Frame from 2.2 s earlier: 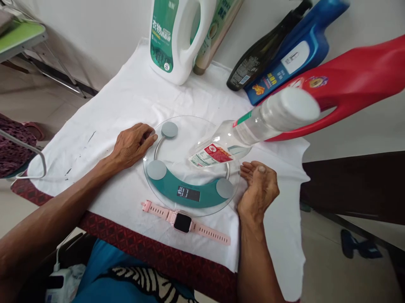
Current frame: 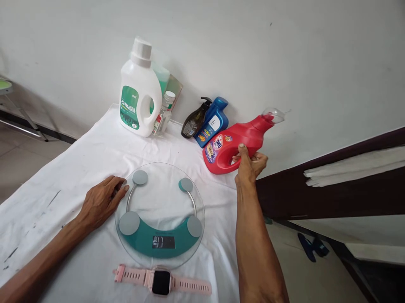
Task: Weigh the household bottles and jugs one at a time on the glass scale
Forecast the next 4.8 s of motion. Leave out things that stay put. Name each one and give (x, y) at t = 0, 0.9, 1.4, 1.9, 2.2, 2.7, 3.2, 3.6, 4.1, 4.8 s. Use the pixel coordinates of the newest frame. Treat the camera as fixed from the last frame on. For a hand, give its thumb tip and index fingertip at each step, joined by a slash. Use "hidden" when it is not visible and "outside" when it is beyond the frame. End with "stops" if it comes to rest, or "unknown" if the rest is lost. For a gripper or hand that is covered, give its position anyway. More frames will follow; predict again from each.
red OMO detergent jug: (235, 145) (278, 178) (207, 180) (214, 171) (214, 171) (214, 171) (211, 183) (199, 181) (142, 118) (129, 112)
right hand: (244, 140)/(252, 152) (387, 207)/(317, 209) (224, 209)/(231, 231) unknown

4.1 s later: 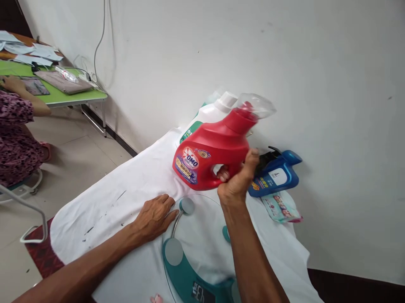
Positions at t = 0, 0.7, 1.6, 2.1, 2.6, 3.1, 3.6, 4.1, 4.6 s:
red OMO detergent jug: (214, 151) (197, 140) stops
dark green pump bottle: (266, 159) (266, 159) (252, 169) (258, 245) (249, 266) (244, 244) (244, 244) (247, 258) (250, 236)
right hand: (260, 146)/(233, 162) (229, 146)/(214, 157) (260, 154)/(271, 155) (272, 231)/(283, 221) (257, 273)/(282, 248) (293, 301)/(267, 286) (279, 287)/(262, 282) (263, 290)/(277, 258) (258, 232)/(261, 224)

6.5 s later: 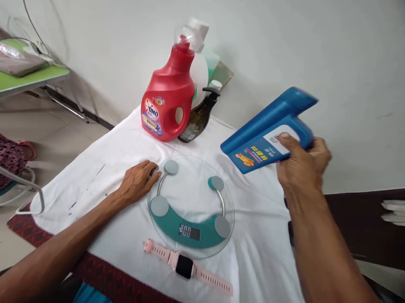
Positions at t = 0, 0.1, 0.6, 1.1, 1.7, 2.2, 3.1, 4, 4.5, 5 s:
blue motor oil jug: hidden (272, 154) (229, 185) (233, 176) (233, 176) (232, 184) (159, 118) (147, 115) stops
pack of wet wipes: (263, 150) (263, 150) (263, 150) (263, 150) (263, 150) (263, 150) (263, 150) (263, 150) (262, 145) (269, 156)
left hand: (158, 172)/(156, 174) (158, 172)/(156, 174) (158, 173)/(156, 175) (159, 173)/(157, 173) (159, 173)/(157, 173) (159, 173)/(156, 172) (156, 180)/(153, 181) (158, 177)/(148, 184) stops

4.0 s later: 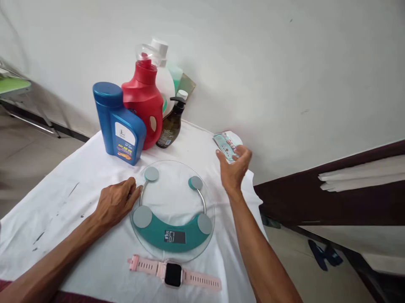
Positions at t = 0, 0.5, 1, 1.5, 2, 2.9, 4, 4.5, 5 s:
pack of wet wipes: (229, 144) (230, 143) (235, 152) (179, 195) (180, 196) (180, 196) (102, 169) (94, 174) (109, 167)
left hand: (139, 187)/(129, 195) (140, 185)/(127, 195) (140, 185)/(129, 195) (136, 182)/(128, 192) (137, 181)/(128, 191) (137, 182)/(129, 191) outside/(16, 165) (50, 153)/(56, 155) (108, 159)/(79, 146)
right hand: (217, 149)/(235, 144) (221, 144)/(240, 141) (224, 158)/(245, 155) (181, 214)/(193, 187) (235, 204)/(223, 199) (234, 206)/(224, 197) (91, 190)/(107, 166) (106, 178)/(118, 160) (164, 115)/(175, 114)

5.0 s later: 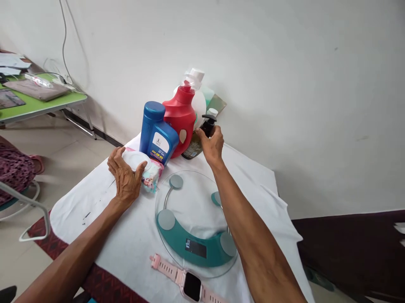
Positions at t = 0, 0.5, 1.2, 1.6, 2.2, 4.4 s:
dark green pump bottle: (197, 141) (216, 140) (224, 191) (229, 185) (229, 185) (272, 152)
left hand: (146, 161)/(126, 148) (156, 168)/(130, 145) (172, 200)/(171, 204) (173, 200)/(163, 206) (173, 200)/(164, 207) (175, 196)/(169, 205)
right hand: (197, 129)/(206, 129) (218, 125)/(222, 123) (229, 187)/(233, 174) (275, 227)/(253, 219) (264, 229)/(241, 218) (260, 141)/(276, 144)

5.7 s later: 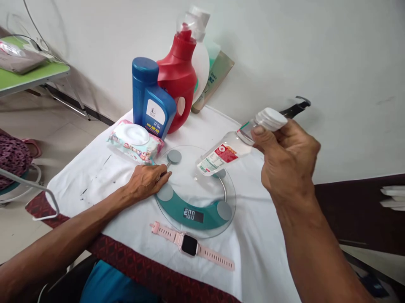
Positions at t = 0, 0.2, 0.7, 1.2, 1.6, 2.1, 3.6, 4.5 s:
clear bottle with white cap: (233, 147) (229, 169) (229, 170) (231, 165) (231, 165) (231, 165) hidden (257, 101)
right hand: (251, 125)/(257, 122) (241, 156)/(250, 150) (276, 183)/(263, 164) (261, 191)/(241, 194) stops

